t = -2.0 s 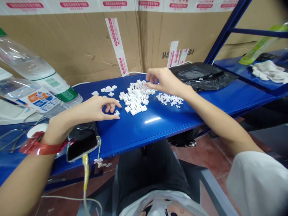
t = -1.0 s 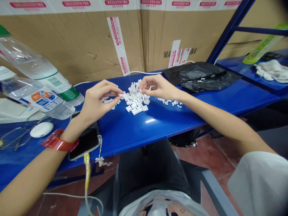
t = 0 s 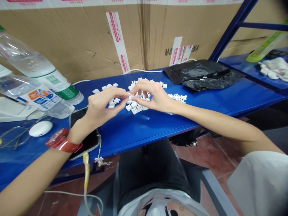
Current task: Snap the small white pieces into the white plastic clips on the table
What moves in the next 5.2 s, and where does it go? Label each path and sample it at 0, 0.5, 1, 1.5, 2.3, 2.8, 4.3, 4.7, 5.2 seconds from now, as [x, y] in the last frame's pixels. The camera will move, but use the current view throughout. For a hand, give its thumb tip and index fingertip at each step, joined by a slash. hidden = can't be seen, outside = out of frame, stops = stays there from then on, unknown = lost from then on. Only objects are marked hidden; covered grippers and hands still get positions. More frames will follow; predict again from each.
white plastic clip: [129, 96] [131, 96] [129, 95] [131, 97] [134, 100] [133, 100] [132, 99] [138, 87] hidden
white plastic clip: hidden hidden hidden hidden hidden hidden hidden [118, 100] [117, 88]
small white insert piece: hidden hidden hidden [153, 92] [133, 95] [133, 97] hidden hidden hidden
left hand: [129, 99]/[130, 99] [134, 99]/[131, 98] [130, 99]/[131, 90] [132, 101]/[134, 93] [136, 105]/[136, 100] [135, 105]/[135, 101] [134, 102]/[136, 99] [121, 102]/[119, 99] [122, 94]/[119, 90]
right hand: [131, 98]/[132, 98] [132, 97]/[129, 100] [161, 96]/[161, 96] [160, 94]/[157, 97] [133, 95]/[137, 98] [136, 95]/[135, 99] [127, 99]/[135, 103] [137, 92]/[138, 88] [162, 99]/[164, 95]

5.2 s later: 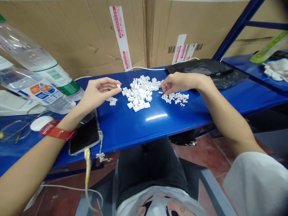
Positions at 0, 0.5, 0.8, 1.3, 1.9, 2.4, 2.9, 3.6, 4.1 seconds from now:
white plastic clip: [119, 85] [128, 93] [131, 94] [132, 94] [132, 97] [131, 90] stops
small white insert piece: [164, 94] [137, 86] [133, 90] [132, 91] hidden hidden hidden hidden hidden
small white insert piece: hidden hidden hidden hidden hidden hidden [156, 92] [135, 89] hidden
left hand: [125, 91]/[121, 86] [131, 98]/[129, 90] [134, 100]/[133, 92] [135, 101]/[134, 93] [139, 103]/[136, 97] [137, 97]/[134, 88] [137, 99]/[132, 92] [137, 99]/[131, 92] [136, 97]/[131, 91]
right hand: [164, 97]/[166, 94] [137, 87]/[139, 86] [132, 92]/[134, 91] [132, 92]/[135, 92] [132, 99]/[134, 94] [148, 90]/[153, 87] [159, 93]/[158, 93] [134, 92]/[135, 90] [132, 94]/[135, 90]

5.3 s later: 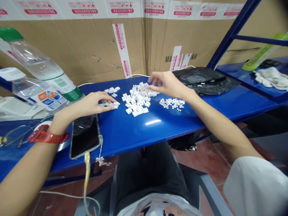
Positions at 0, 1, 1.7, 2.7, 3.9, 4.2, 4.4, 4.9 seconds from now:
white plastic clip: [117, 104] [124, 98] [131, 101] [134, 105] [133, 102] stops
small white insert piece: hidden [156, 101] [135, 98] hidden hidden hidden hidden hidden
left hand: [116, 107]/[117, 104] [125, 102]/[126, 98] [132, 106]/[133, 101] [137, 108]/[136, 104] [134, 106]/[135, 102] stops
right hand: [148, 89]/[149, 87] [158, 102]/[160, 102] [136, 99]/[133, 96] [128, 104]/[137, 108] [135, 105]/[138, 102] stops

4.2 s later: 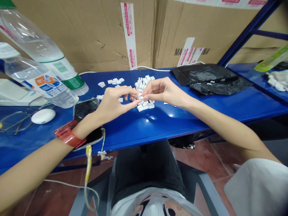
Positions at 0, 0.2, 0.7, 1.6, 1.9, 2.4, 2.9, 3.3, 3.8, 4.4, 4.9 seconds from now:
white plastic clip: [140, 97] [141, 97] [141, 96] [133, 88] hidden hidden hidden hidden hidden hidden hidden
white plastic clip: hidden hidden hidden hidden hidden [120, 99] [130, 93] [135, 97] [138, 96] stops
small white insert piece: hidden hidden hidden hidden hidden hidden hidden [162, 96] [142, 94] [139, 94] hidden
left hand: [141, 101]/[143, 97] [142, 101]/[143, 99] [141, 100]/[143, 96] [134, 92]/[136, 89] [129, 96]/[132, 89] [121, 102]/[121, 98] [132, 98]/[134, 93] [135, 101]/[138, 96] [140, 102]/[140, 97] [141, 101]/[138, 97] [143, 101]/[139, 99]
right hand: [142, 101]/[145, 97] [144, 100]/[146, 96] [143, 100]/[146, 97] [148, 90]/[153, 91] [165, 97]/[166, 94] [166, 98]/[162, 97] [166, 97]/[163, 98] [165, 96]/[162, 98] [141, 96]/[141, 94] [141, 93]/[141, 95] [139, 95]/[141, 98]

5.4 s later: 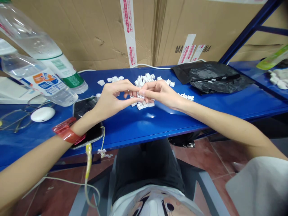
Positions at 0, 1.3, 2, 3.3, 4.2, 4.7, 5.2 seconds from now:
white plastic clip: [141, 96] [139, 91] [139, 91] [138, 90] hidden hidden hidden
white plastic clip: hidden hidden hidden hidden [120, 90] [131, 88] [136, 91]
left hand: [145, 99]/[142, 97] [142, 96]/[138, 94] [143, 96]/[139, 94] [143, 93]/[140, 93] [124, 92]/[121, 90] [133, 93]/[136, 88] [138, 95]/[139, 88]
right hand: [136, 94]/[142, 101] [143, 92]/[145, 91] [138, 92]/[141, 92] [142, 91]/[139, 93] [173, 99]/[173, 99] [172, 95]/[165, 97] [170, 96]/[165, 98]

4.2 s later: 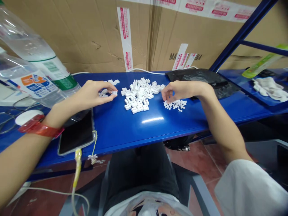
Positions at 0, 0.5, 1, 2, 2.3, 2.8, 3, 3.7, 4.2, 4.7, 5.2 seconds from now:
white plastic clip: [114, 94] [126, 93] [131, 96] [133, 96] [133, 98] [133, 98] [133, 97] [133, 97] [136, 100] [135, 94] [132, 93]
small white insert piece: hidden hidden [159, 99] [133, 93] [133, 96] hidden hidden hidden hidden hidden hidden
left hand: [119, 96]/[116, 94] [127, 97]/[131, 93] [133, 100]/[134, 93] [133, 99]/[134, 97] [133, 100]/[135, 99] [133, 99]/[135, 99] [133, 99]/[135, 98] [133, 99]/[137, 99] [135, 101]/[138, 102] [134, 99]/[137, 92] [133, 98]/[134, 95]
right hand: [167, 104]/[167, 103] [166, 100]/[159, 102] [164, 101]/[159, 103] [137, 96]/[134, 95] [134, 97]/[134, 97] [135, 97]/[134, 97] [135, 97]/[135, 97] [133, 96]/[137, 95] [138, 100]/[143, 100] [158, 98]/[158, 99] [151, 95]/[151, 98]

